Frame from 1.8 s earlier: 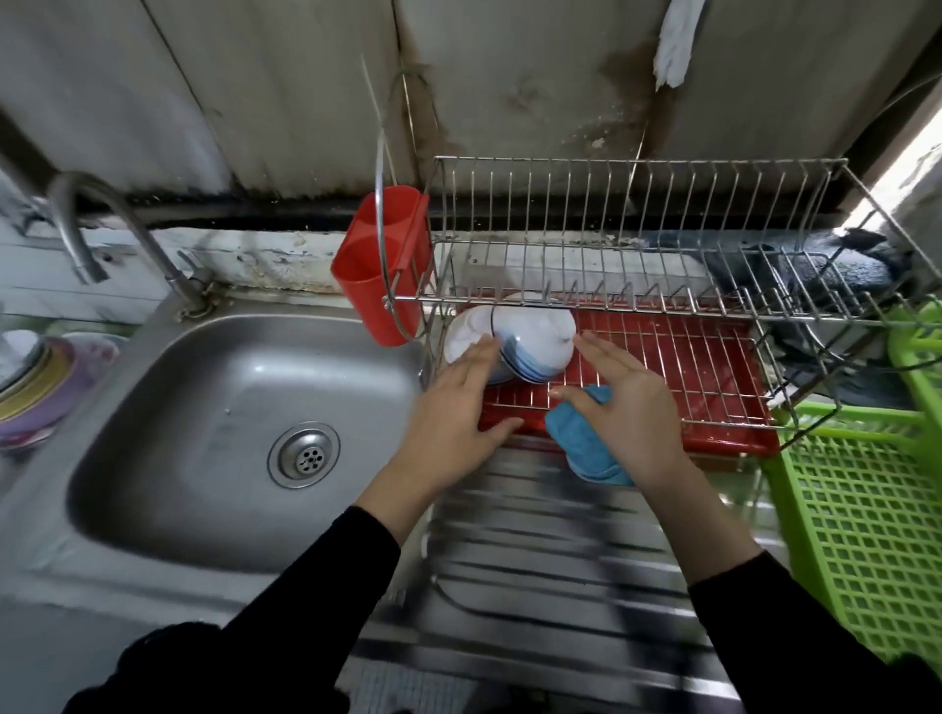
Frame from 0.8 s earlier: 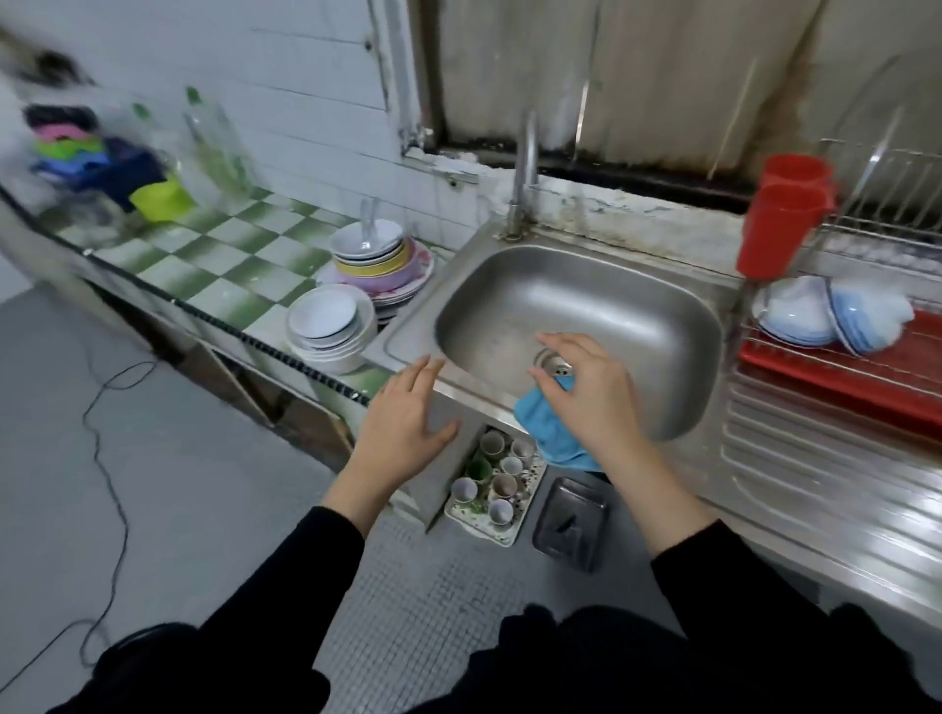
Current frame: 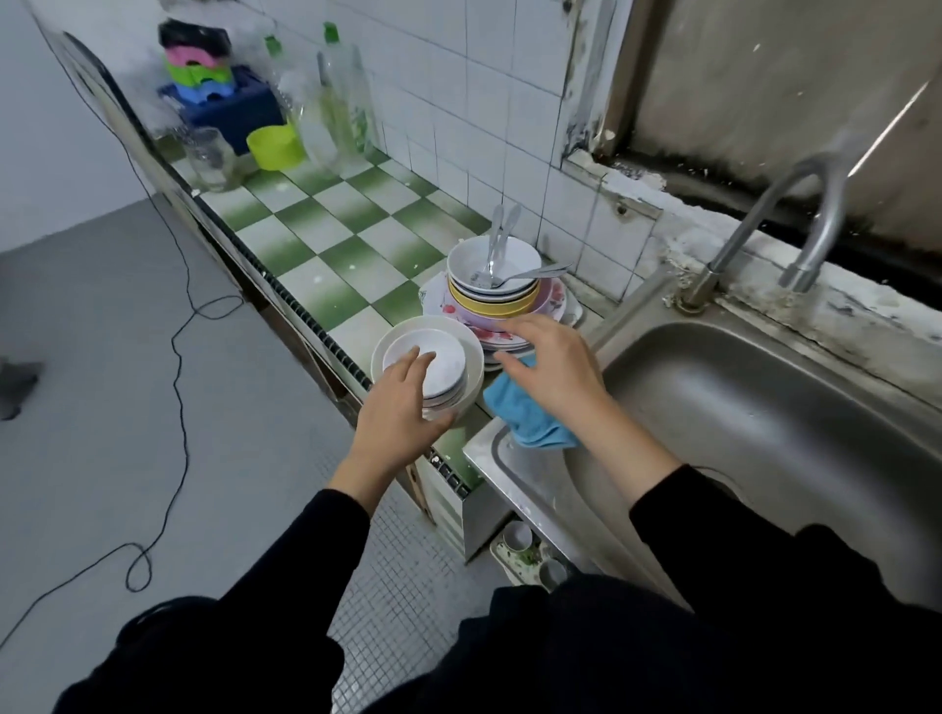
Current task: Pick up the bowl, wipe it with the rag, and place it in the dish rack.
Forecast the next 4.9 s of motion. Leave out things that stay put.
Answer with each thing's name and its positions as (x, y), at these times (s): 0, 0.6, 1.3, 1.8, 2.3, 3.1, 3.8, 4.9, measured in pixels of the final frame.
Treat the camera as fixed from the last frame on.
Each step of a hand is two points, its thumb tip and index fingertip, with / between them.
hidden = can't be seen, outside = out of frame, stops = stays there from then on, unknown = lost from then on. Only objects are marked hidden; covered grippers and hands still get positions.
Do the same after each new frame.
blue rag: (525, 411) (503, 391) (507, 395) (509, 368) (499, 377) (498, 372) (487, 344) (397, 254)
white bowl with blue stripes: (427, 362) (429, 359) (428, 359) (422, 325) (415, 324) (417, 287) (409, 248) (401, 249)
left hand: (453, 409)/(427, 348) (440, 396)/(405, 323) (438, 401)/(414, 316) (426, 372)/(398, 277) (416, 368)/(401, 284) (410, 325)/(411, 247) (415, 272)/(413, 197) (434, 307)/(379, 202)
right hand: (496, 353)/(493, 320) (470, 358)/(465, 325) (476, 365)/(462, 337) (476, 342)/(457, 304) (471, 350)/(446, 298) (472, 340)/(455, 267) (450, 307)/(459, 212) (388, 248)/(369, 217)

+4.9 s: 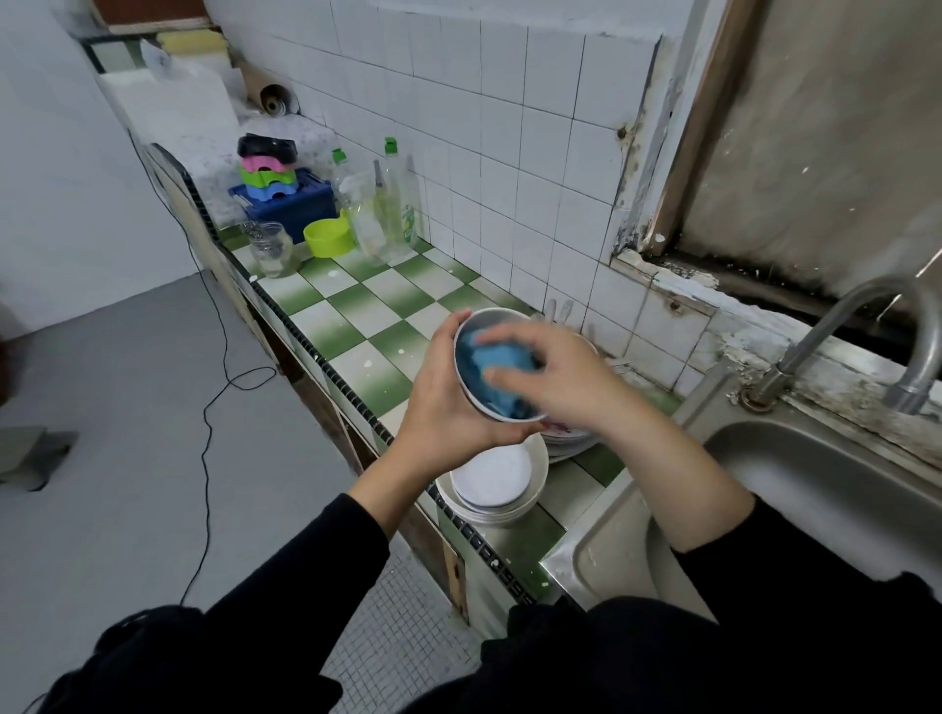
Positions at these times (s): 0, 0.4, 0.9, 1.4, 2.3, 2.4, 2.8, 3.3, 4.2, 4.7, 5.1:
blue rag: (497, 372) (482, 377) (489, 380) (518, 353) (512, 328) (502, 359) (503, 323) (521, 322) (511, 324) (514, 372) (499, 366)
white bowl with blue stripes: (500, 367) (485, 372) (483, 361) (504, 353) (509, 341) (499, 345) (504, 335) (509, 345) (504, 340) (495, 359) (489, 352)
left hand: (536, 426)/(474, 319) (525, 436)/(467, 320) (526, 428)/(465, 298) (550, 418)/(489, 297) (548, 409)/(493, 290) (536, 410)/(487, 287) (540, 401)/(487, 282) (546, 406)/(496, 287) (529, 407)/(481, 275) (525, 427)/(485, 292) (519, 421)/(477, 291)
right hand: (489, 367)/(471, 337) (474, 410)/(452, 362) (491, 398)/(461, 372) (501, 358)/(489, 336) (492, 346)/(475, 325) (479, 373)/(459, 357) (491, 340)/(474, 322) (512, 341)/(494, 320) (509, 330)/(477, 307) (501, 393)/(472, 373) (489, 391)/(460, 374)

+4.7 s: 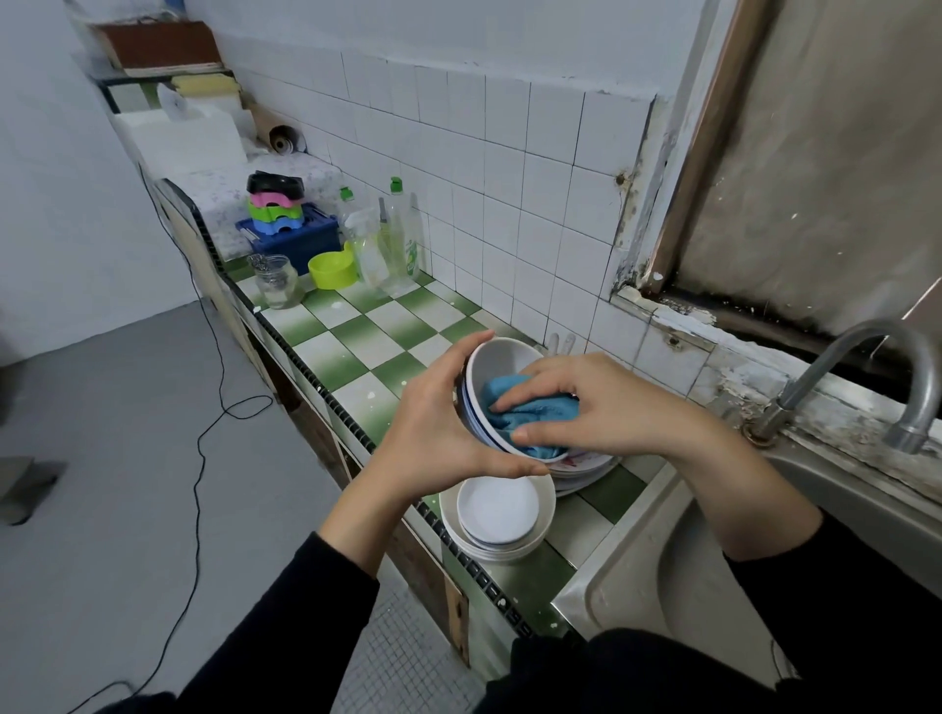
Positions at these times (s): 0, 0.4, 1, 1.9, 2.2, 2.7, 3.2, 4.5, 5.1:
blue rag: (530, 412) (516, 407) (531, 423) (606, 308) (554, 360) (537, 376) (573, 347) (576, 362) (582, 349)
white bowl with blue stripes: (512, 400) (507, 394) (511, 403) (517, 368) (511, 374) (518, 378) (526, 357) (518, 328) (515, 305)
left hand: (544, 468)/(501, 334) (538, 463)/(494, 333) (529, 473)/(497, 345) (471, 366)/(476, 324) (492, 375)/(502, 331) (507, 379)/(517, 330) (507, 345)/(508, 310) (473, 303)/(476, 282) (459, 288)/(459, 267)
right hand: (517, 433)/(488, 412) (506, 431)/(478, 415) (532, 444)/(495, 438) (603, 326)/(597, 272) (520, 385)/(526, 299) (520, 382)/(522, 324) (558, 337)/(574, 288) (584, 346)/(582, 339) (567, 347)/(576, 324)

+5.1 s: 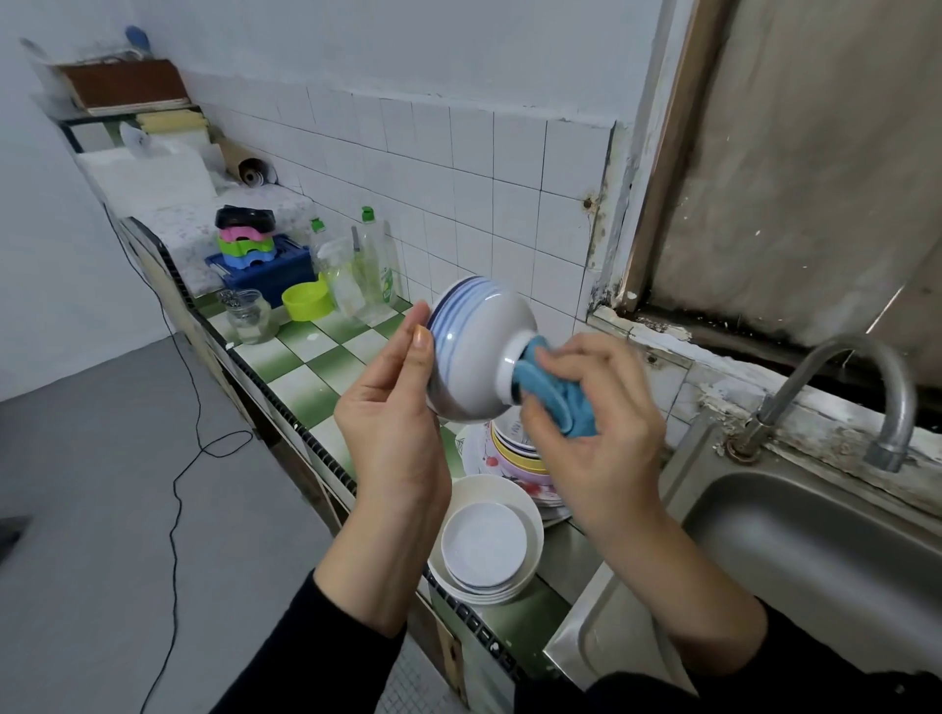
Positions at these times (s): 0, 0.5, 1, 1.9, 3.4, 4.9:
blue rag: (553, 390) (565, 409) (584, 393) (576, 402) (610, 360) (502, 405)
white bowl with blue stripes: (481, 349) (494, 354) (503, 367) (539, 339) (541, 412) (498, 416)
left hand: (421, 335)/(420, 314) (442, 341)/(442, 320) (446, 352)/(449, 329) (492, 325)/(490, 295) (503, 399)/(506, 370) (545, 484)/(463, 339)
right hand: (538, 389)/(546, 364) (548, 373)/(559, 363) (561, 368)/(568, 352) (526, 398)/(536, 378) (617, 316)/(600, 290) (473, 396)/(467, 355)

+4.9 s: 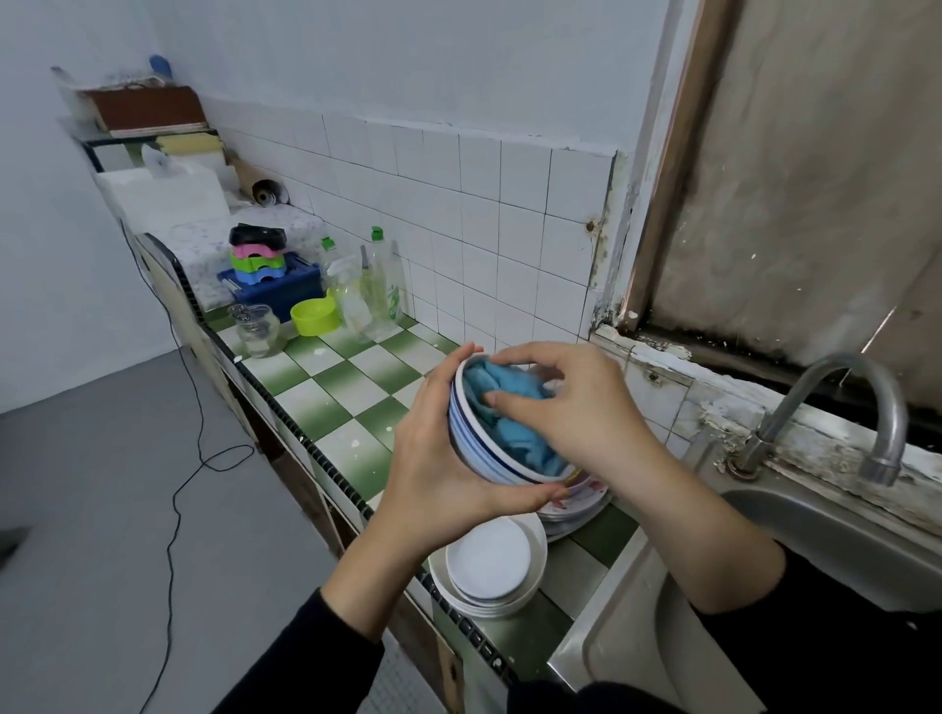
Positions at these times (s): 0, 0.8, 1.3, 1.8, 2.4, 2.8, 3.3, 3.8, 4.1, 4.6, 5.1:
blue rag: (512, 412) (511, 441) (516, 438) (500, 441) (520, 437) (505, 436) (499, 424) (511, 455) (484, 468) (421, 446) (554, 485)
white bowl with blue stripes: (508, 423) (497, 433) (502, 429) (492, 431) (503, 428) (487, 429) (481, 427) (462, 445) (443, 455) (422, 456) (485, 478)
left hand: (553, 487)/(475, 349) (536, 503)/(478, 356) (532, 492)/(479, 352) (525, 493)/(473, 362) (530, 478)/(472, 363) (520, 472)/(465, 366) (503, 476)/(466, 357) (477, 498)/(453, 379) (465, 510)/(438, 386) (432, 491)/(421, 396) (493, 525)/(483, 417)
right hand: (485, 403)/(479, 365) (478, 453)/(461, 421) (470, 440)/(452, 422) (477, 475)/(468, 456) (501, 448)/(466, 414) (493, 433)/(452, 407) (520, 422)/(473, 438) (495, 473)/(451, 462) (463, 493)/(429, 480) (396, 444)/(379, 411) (554, 484)/(538, 413)

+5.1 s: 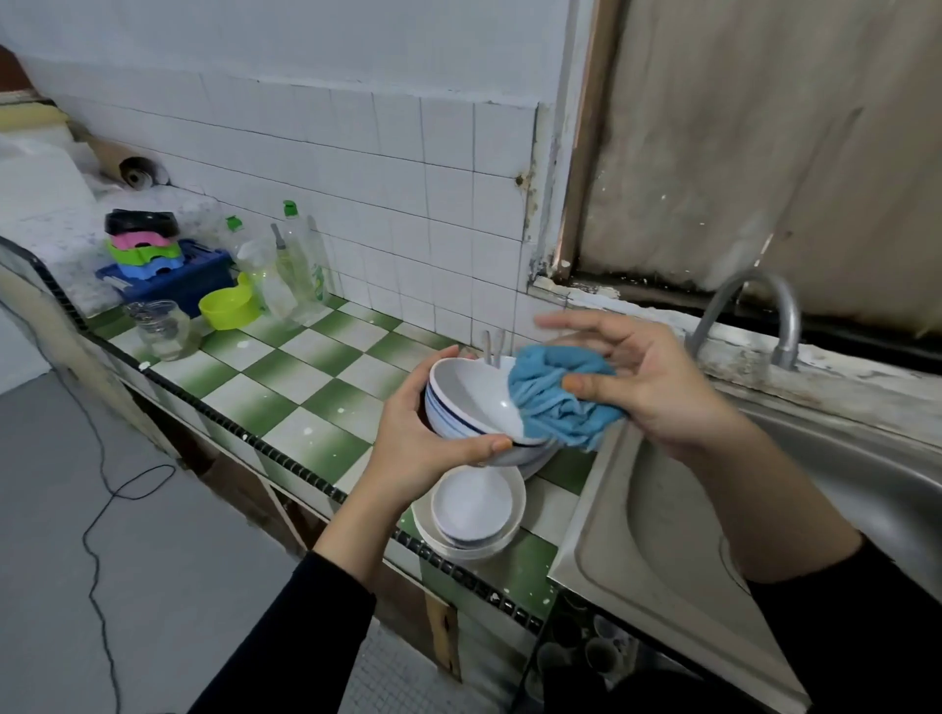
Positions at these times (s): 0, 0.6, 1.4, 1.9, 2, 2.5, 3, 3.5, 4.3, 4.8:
blue rag: (561, 395) outside outside outside outside outside outside outside outside outside
white bowl with blue stripes: (486, 409) (867, 512) outside outside outside outside outside outside outside outside
left hand: (510, 443)/(467, 358) (910, 464)/(815, 451) outside outside outside outside outside outside outside outside
right hand: (558, 395)/(537, 333) outside outside outside outside outside outside outside outside outside

